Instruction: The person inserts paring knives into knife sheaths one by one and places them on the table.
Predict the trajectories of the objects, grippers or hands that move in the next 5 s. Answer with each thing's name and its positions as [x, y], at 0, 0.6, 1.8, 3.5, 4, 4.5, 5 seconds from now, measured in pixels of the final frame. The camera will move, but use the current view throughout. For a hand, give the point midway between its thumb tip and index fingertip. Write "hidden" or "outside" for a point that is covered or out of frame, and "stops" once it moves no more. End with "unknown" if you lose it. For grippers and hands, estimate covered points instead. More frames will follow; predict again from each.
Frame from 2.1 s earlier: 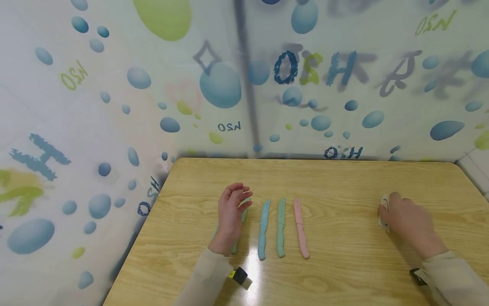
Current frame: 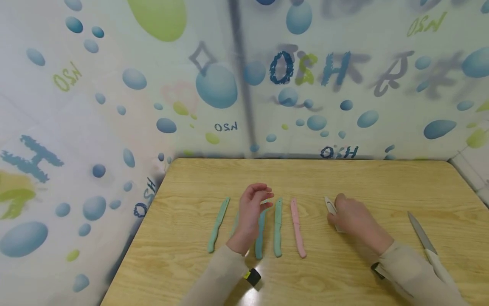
white knife sheath: [333, 212] [335, 215] [326, 212] [284, 181] [280, 181] [277, 182] [274, 186]
white-handled paring knife: [432, 255] [432, 255] hidden hidden hidden [415, 238] [390, 226]
left hand: [263, 188] [320, 187] [324, 209] [285, 176] [280, 176] [276, 177] [271, 179]
right hand: [331, 213] [354, 209] [383, 209] unknown

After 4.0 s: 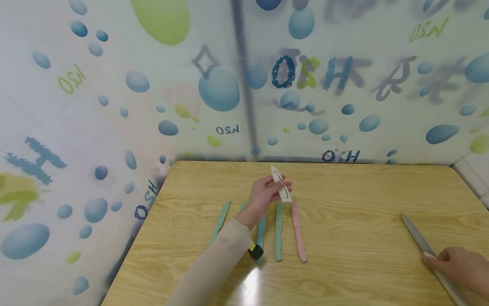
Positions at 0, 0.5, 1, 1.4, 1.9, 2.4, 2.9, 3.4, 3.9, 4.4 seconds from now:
white knife sheath: [281, 184] [278, 185] [275, 189] [273, 191] [271, 192] [271, 193] [273, 196] stops
white-handled paring knife: hidden [418, 243] [392, 231] [379, 225] [364, 224] [349, 226] [338, 226] stops
left hand: [281, 179] [277, 180] [273, 182] [270, 182] [266, 183] [265, 185] [268, 186] stops

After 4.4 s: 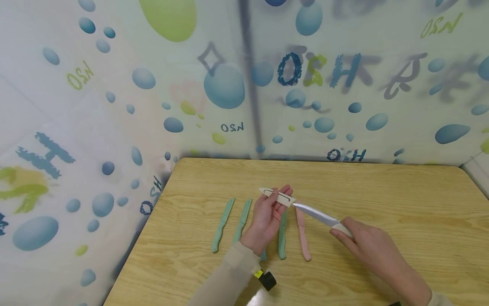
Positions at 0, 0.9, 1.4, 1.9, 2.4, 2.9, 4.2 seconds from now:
white knife sheath: [279, 197] [278, 198] [278, 197] [283, 198] [286, 198] [288, 200] [291, 202]
white-handled paring knife: [339, 226] [338, 226] [336, 226] [331, 225] [327, 223] [325, 222] [321, 221]
left hand: [273, 188] [272, 188] [273, 189] [279, 190] [282, 191] [284, 192] [287, 196]
right hand: [333, 233] [333, 233] [331, 232] [327, 232] [322, 229] [320, 228] [316, 226]

